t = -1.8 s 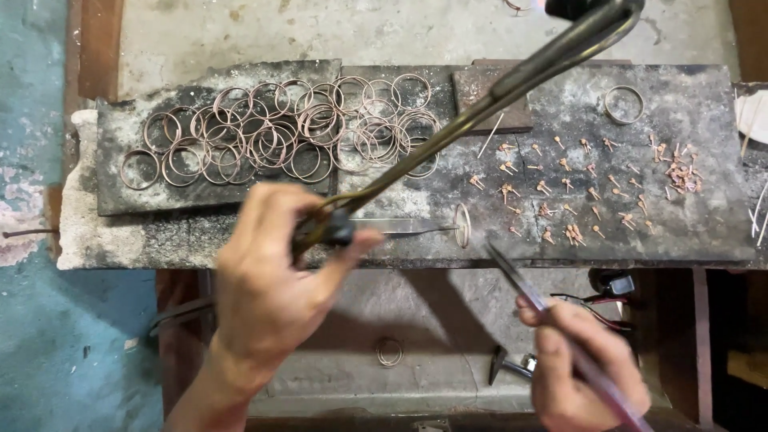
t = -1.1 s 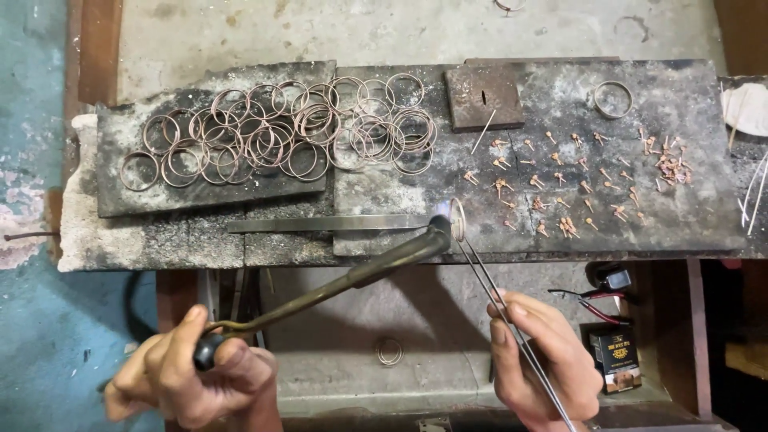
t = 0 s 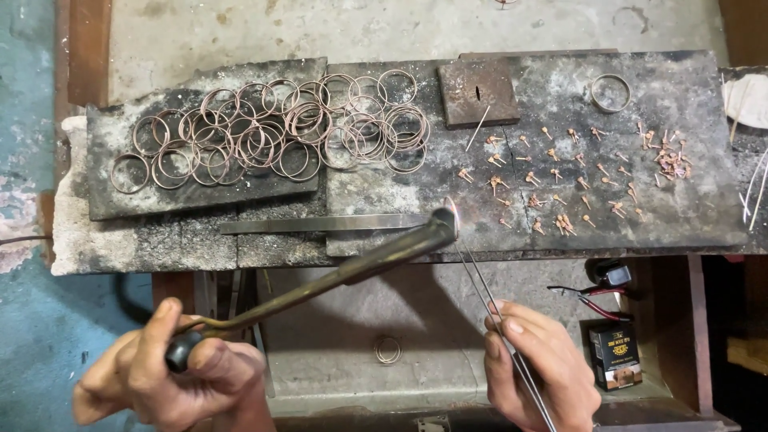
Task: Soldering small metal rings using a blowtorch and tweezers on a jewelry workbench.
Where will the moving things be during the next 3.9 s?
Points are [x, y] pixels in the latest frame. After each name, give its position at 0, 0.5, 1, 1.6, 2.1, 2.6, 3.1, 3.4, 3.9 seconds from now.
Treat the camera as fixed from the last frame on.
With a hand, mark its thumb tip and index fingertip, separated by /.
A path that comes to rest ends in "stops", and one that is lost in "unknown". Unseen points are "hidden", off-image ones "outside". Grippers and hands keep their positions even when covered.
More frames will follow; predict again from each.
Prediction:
brass blowtorch: [312, 289] [312, 285] [318, 282] [259, 255] [217, 259] [313, 288] stops
straight steel tweezers: [508, 342] [505, 334] [506, 336] [589, 312] [599, 179] [581, 262] stops
short solder wire: [478, 128] [478, 128] [478, 128] [478, 128] [478, 128] [476, 210] [471, 217] hidden hidden
left hand: [194, 355]/[170, 308] [189, 348]/[168, 299] [194, 342]/[169, 292] [154, 336]/[124, 286] [126, 343]/[87, 297] [188, 347]/[143, 291] [202, 343]/[149, 288] stops
right hand: [494, 335]/[508, 324] [494, 324]/[504, 316] [494, 322]/[503, 317] [569, 292]/[577, 277] [557, 159]/[563, 148] [571, 269]/[581, 251] [565, 274]/[575, 254] stops

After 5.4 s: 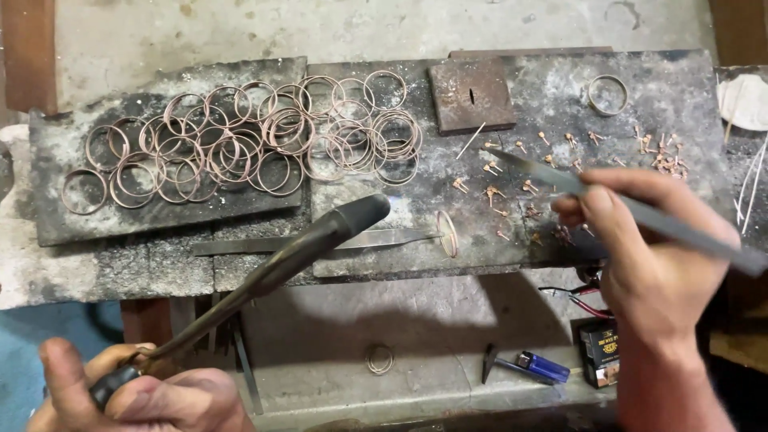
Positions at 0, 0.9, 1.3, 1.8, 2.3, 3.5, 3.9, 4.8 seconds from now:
brass blowtorch: [234, 302] [240, 298] [243, 303] [250, 304] [272, 317] [284, 298] [287, 303] [291, 301]
straight steel tweezers: [624, 206] [644, 297] [594, 280] [562, 299] [595, 294] [574, 277] [573, 270] [571, 263]
small copper pin: [503, 235] [489, 242] [451, 235] [451, 235] [478, 230] hidden hidden hidden
left hand: [123, 400]/[46, 347] [129, 398]/[57, 343] [115, 397]/[57, 335] [128, 395]/[66, 336] [99, 394]/[37, 325] [110, 388]/[59, 305] stops
right hand: [591, 190]/[590, 175] [583, 285]/[593, 278] [542, 277]/[549, 264] [549, 290]/[548, 274] [579, 289]/[582, 269] [554, 275]/[556, 259] [553, 270]/[554, 252] [553, 265]/[552, 248]

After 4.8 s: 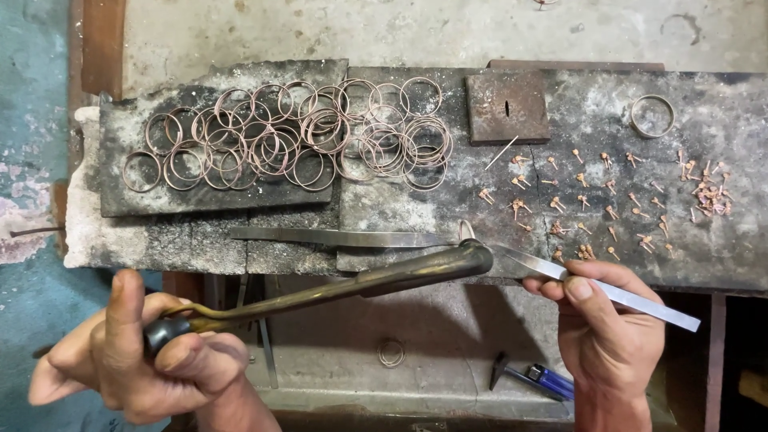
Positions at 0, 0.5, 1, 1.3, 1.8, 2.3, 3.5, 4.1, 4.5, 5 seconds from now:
brass blowtorch: [317, 294] [288, 286] [289, 288] [303, 300] [316, 297] stops
straight steel tweezers: [594, 286] [615, 312] [612, 312] [591, 304] [590, 299] [592, 296] stops
left hand: [162, 353]/[125, 274] [148, 343]/[98, 275] [151, 341]/[101, 274] [156, 347]/[117, 273] [172, 347]/[135, 272] [170, 349]/[131, 274] [169, 342]/[130, 274] [167, 333]/[127, 272] [167, 330]/[130, 272] [168, 326]/[130, 272]
right hand: [574, 285]/[575, 268] [575, 293]/[583, 284] [565, 291]/[573, 283] [578, 299]/[580, 284] [572, 295]/[574, 282] [573, 292]/[574, 278] stops

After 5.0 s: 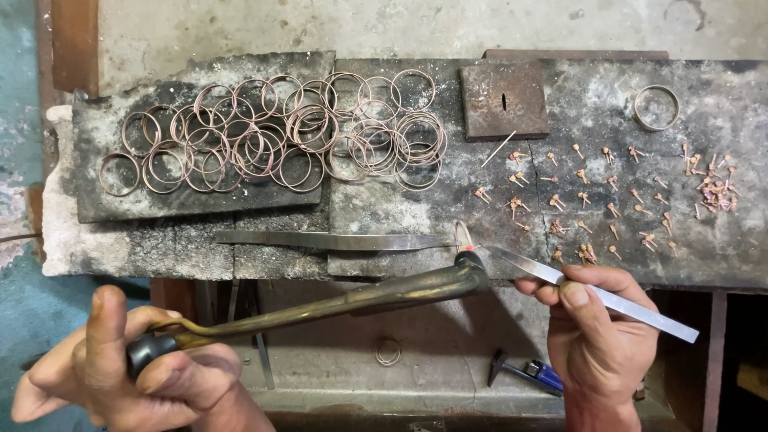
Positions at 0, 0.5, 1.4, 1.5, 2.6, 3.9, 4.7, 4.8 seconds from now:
brass blowtorch: [306, 311] [305, 310] [296, 304] [285, 298] [300, 310] [307, 318] stops
left hand: [144, 346]/[102, 288] [142, 354]/[102, 288] [143, 368]/[90, 292] [138, 372]/[83, 290] [138, 367]/[87, 298] [149, 368]/[91, 300] stops

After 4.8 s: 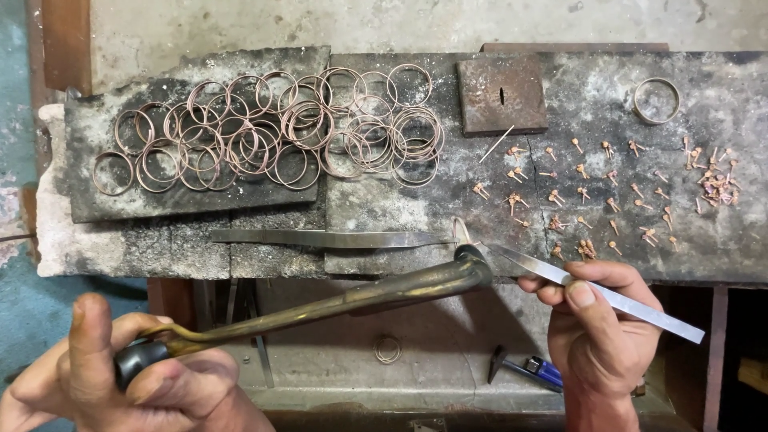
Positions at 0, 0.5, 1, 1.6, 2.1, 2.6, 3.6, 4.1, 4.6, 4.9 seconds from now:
left hand: [140, 372]/[83, 297] [137, 373]/[81, 297] [138, 373]/[84, 296] [136, 367]/[82, 297] [157, 376]/[117, 329] [157, 376]/[103, 310] [149, 377]/[89, 302] [150, 379]/[90, 300] [160, 368]/[95, 301] [145, 375]/[77, 301]

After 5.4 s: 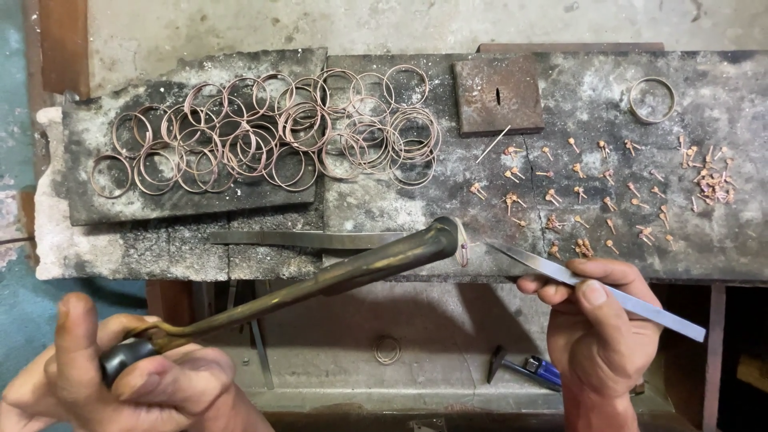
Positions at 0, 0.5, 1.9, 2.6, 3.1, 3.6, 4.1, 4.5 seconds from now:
brass blowtorch: [278, 299] [309, 304] [299, 326] [305, 331] [308, 336] [292, 333] [282, 335] [300, 337]
straight steel tweezers: [595, 289] [599, 318] [512, 376] [515, 377] [517, 380] [515, 377] [514, 372] [516, 381]
left hand: [124, 384]/[67, 300] [175, 369]/[135, 299] [134, 415]/[94, 328] [133, 409]/[98, 327] [138, 419]/[101, 327] [132, 415]/[76, 341] [126, 419]/[68, 345] [138, 412]/[94, 335]
right hand: [587, 290]/[578, 267] [576, 318]/[585, 293] [497, 361]/[504, 352] [500, 362]/[508, 349] [497, 362]/[509, 355] [498, 364]/[510, 354] [498, 363]/[511, 355] [497, 357]/[506, 355]

